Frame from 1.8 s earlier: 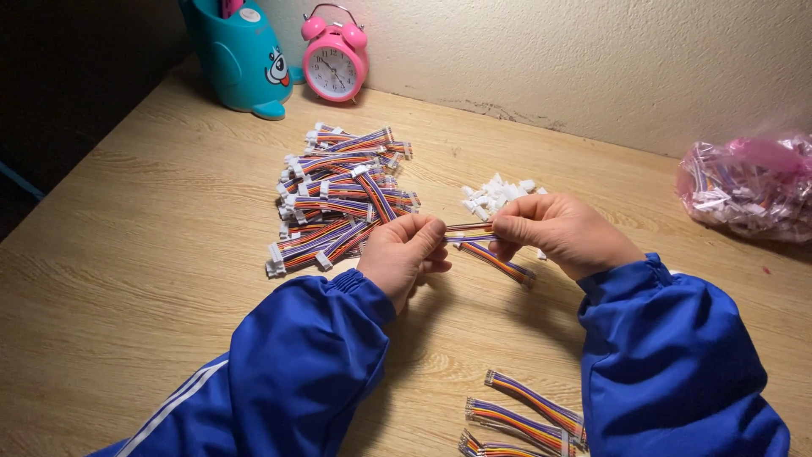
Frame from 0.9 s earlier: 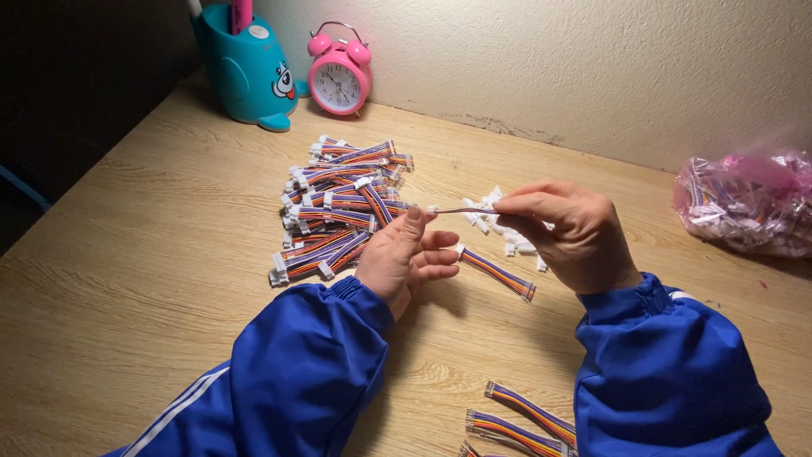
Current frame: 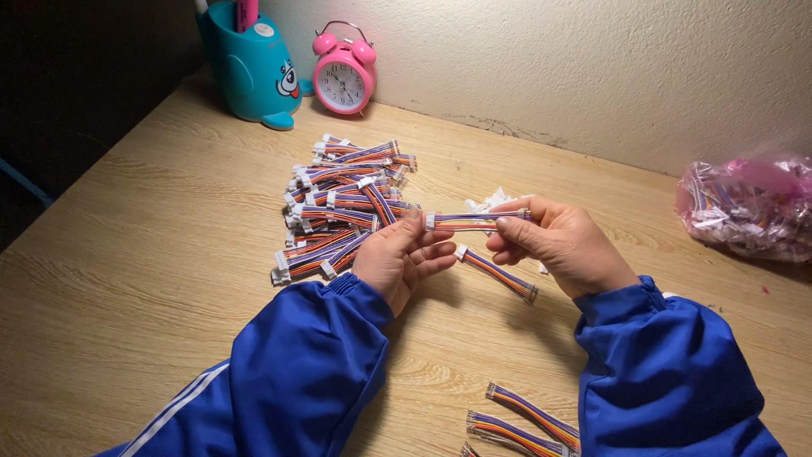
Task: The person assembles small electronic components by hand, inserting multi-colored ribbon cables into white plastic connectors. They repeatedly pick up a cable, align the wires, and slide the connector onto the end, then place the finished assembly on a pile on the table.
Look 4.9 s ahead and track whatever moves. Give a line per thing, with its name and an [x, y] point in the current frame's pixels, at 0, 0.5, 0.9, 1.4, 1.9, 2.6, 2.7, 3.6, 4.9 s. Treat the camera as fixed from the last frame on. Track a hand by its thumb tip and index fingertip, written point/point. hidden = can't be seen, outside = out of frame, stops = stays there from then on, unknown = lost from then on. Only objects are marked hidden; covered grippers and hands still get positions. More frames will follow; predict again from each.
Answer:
multicolored ribbon cable with white connector: [477, 221] [476, 224] [481, 223] [493, 270] [472, 255] [477, 258] [478, 256] [491, 243] [472, 258]
left hand: [418, 209]/[435, 221] [429, 213]/[441, 217] [429, 220]/[440, 215] [453, 243]/[458, 229] [454, 242]/[456, 225] [446, 240]/[450, 229] [443, 237]/[449, 228] [445, 228]/[450, 209] [458, 244]/[456, 245]
right hand: [496, 223]/[491, 215] [491, 227]/[487, 212] [494, 225]/[491, 206] [467, 264]/[465, 264] [455, 260]/[463, 263] [464, 264]/[466, 270] [467, 265]/[468, 261] [491, 245]/[482, 244] [469, 257]/[464, 262]

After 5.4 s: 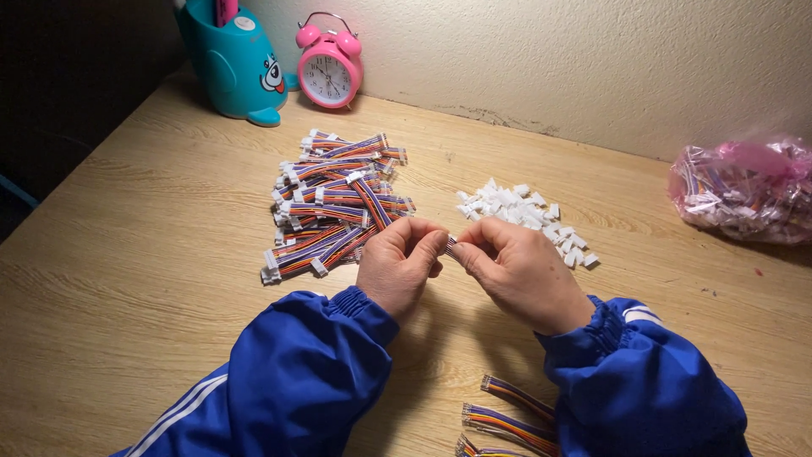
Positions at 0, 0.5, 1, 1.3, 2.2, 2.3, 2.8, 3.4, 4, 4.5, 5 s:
multicolored ribbon cable with white connector: [455, 248] [457, 249] [474, 270] [496, 322] [366, 205] [365, 206] [383, 204] stops
multicolored ribbon cable with loose wire ends: [525, 400] [525, 400] [525, 400] [525, 400] [525, 400] [525, 400] [530, 382] [570, 292] [581, 282] [573, 307] [581, 302]
left hand: [447, 233]/[445, 233] [448, 241]/[447, 240] [436, 240]/[437, 232] [458, 286]/[459, 286] [355, 222]/[344, 190] [360, 237]/[354, 197] [512, 312]/[520, 285] [551, 277]/[552, 259] [545, 263]/[535, 238] [567, 305]/[566, 287] [561, 298]/[562, 287]
right hand: [457, 248]/[457, 249] [458, 252]/[462, 257] [498, 284]/[493, 285] [517, 325]/[511, 324] [580, 390]/[575, 366] [568, 412]/[569, 388] [555, 408]/[566, 393] [612, 317]/[637, 286] [619, 290]/[609, 294] [596, 315]/[593, 316] [591, 316]/[587, 319]

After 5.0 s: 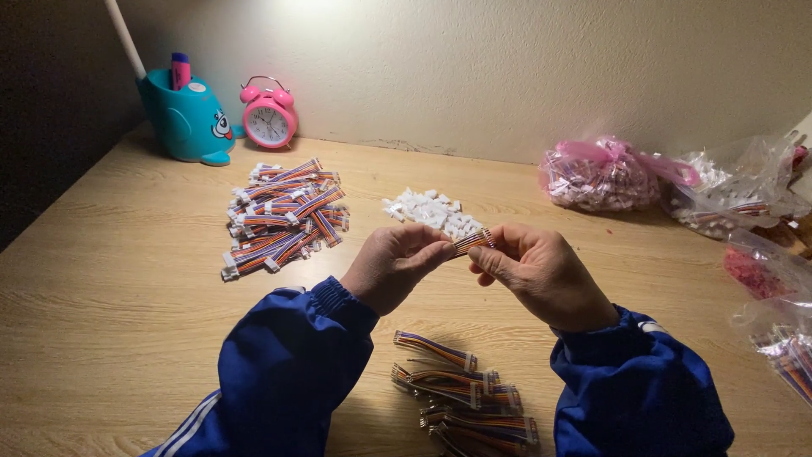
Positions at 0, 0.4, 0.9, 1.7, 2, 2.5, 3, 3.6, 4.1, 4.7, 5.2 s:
multicolored ribbon cable with loose wire ends: [459, 248] [455, 252] [458, 260] [457, 271] [460, 267] [456, 274] [455, 276] [462, 271] [460, 270] [459, 259] [460, 266]
left hand: [450, 251]/[452, 246] [446, 247]/[448, 246] [449, 253]/[451, 253] [450, 263]/[448, 263] [439, 263]/[439, 265] [442, 271]/[441, 270] [445, 273]/[443, 272] [449, 268]/[455, 268] [447, 265]/[453, 264] [440, 261]/[442, 259] [446, 267]/[447, 268]
right hand: [462, 252]/[465, 259] [466, 254]/[468, 261] [467, 255]/[466, 259] [470, 271]/[471, 275] [482, 265]/[480, 270] [466, 268]/[470, 275] [470, 278]/[469, 275] [475, 270]/[476, 268] [467, 263]/[471, 264] [485, 250]/[489, 254] [480, 246]/[485, 259]

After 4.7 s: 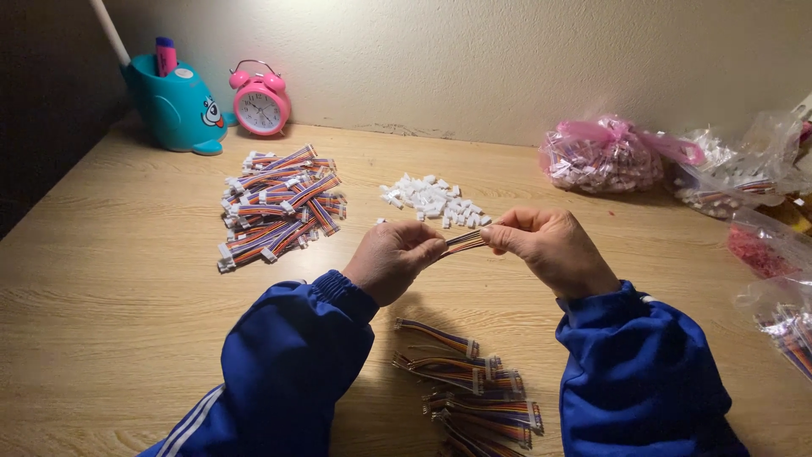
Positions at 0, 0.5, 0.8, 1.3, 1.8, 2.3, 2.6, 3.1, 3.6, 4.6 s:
multicolored ribbon cable with loose wire ends: [459, 244] [461, 251] [460, 252] [458, 275] stops
left hand: [440, 246]/[442, 244] [446, 253]/[447, 253] [444, 256]/[446, 255] [453, 271]/[455, 270] [444, 257]/[444, 268] [446, 265]/[437, 272] [455, 259]/[451, 263] [453, 264]/[449, 264] stops
right hand: [486, 234]/[489, 238] [481, 231]/[486, 243] [478, 232]/[482, 243] [462, 272]/[458, 271] [467, 271]/[470, 275] [468, 270]/[470, 273] [466, 271]/[467, 271] stops

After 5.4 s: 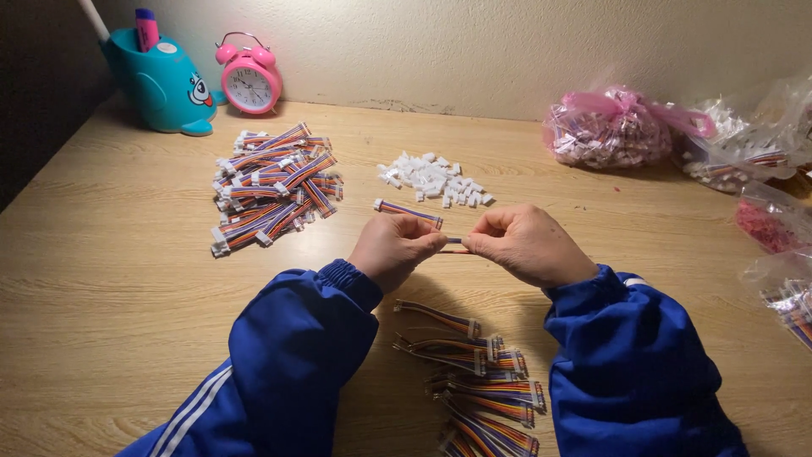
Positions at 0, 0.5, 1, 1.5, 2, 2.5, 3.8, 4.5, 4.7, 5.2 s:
multicolored ribbon cable with loose wire ends: [457, 245] [456, 250] [456, 248] [450, 234] [448, 220] [451, 219] [450, 225] [457, 231] [452, 239] [447, 248]
left hand: [445, 243]/[439, 242] [449, 247]/[445, 245] [447, 238]/[447, 242] [427, 226]/[427, 230] [414, 218]/[412, 221] [414, 219]/[413, 222] [427, 224]/[425, 223] [429, 225]/[426, 227] [434, 236]/[435, 235] [438, 239]/[440, 236]
right hand: [465, 250]/[468, 249] [460, 251]/[461, 252] [463, 249]/[462, 249] [465, 226]/[465, 227] [488, 210]/[490, 219] [493, 207]/[494, 218] [480, 214]/[486, 225] [473, 217]/[479, 214] [455, 233]/[457, 224] [448, 249]/[448, 252]

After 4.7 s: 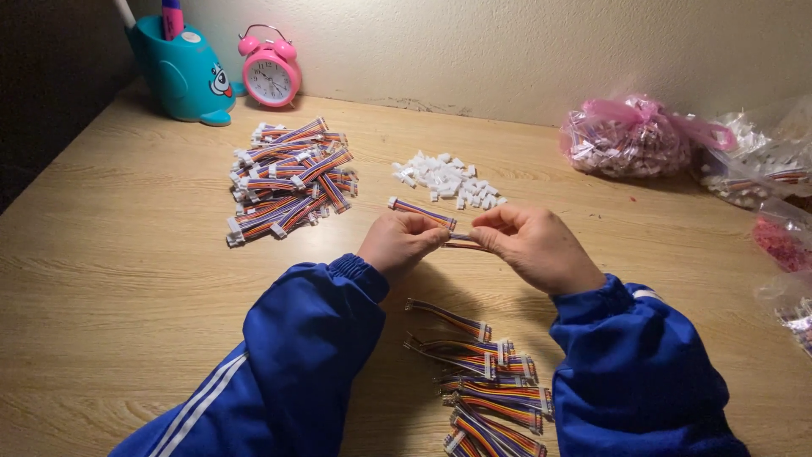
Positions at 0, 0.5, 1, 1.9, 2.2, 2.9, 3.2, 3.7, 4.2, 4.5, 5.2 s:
multicolored ribbon cable with loose wire ends: [466, 241] [459, 250] [474, 248] [517, 232] [514, 230] [450, 223] [445, 222] [442, 222] [444, 218] [450, 220] [439, 217]
left hand: [447, 237]/[448, 236] [451, 241]/[452, 237] [425, 230]/[429, 224] [473, 205]/[457, 202] [462, 202]/[460, 201] [435, 221]/[438, 205] [425, 216]/[429, 203] [423, 224]/[427, 212] [419, 221]/[423, 197] [419, 220]/[420, 188] [409, 219]/[417, 195]
right hand: [470, 235]/[472, 226] [461, 250]/[460, 254] [477, 248]/[475, 249] [519, 234]/[521, 239] [515, 231]/[516, 237] [454, 222]/[455, 227] [448, 224]/[450, 230] [441, 225]/[446, 231] [440, 212]/[444, 219] stops

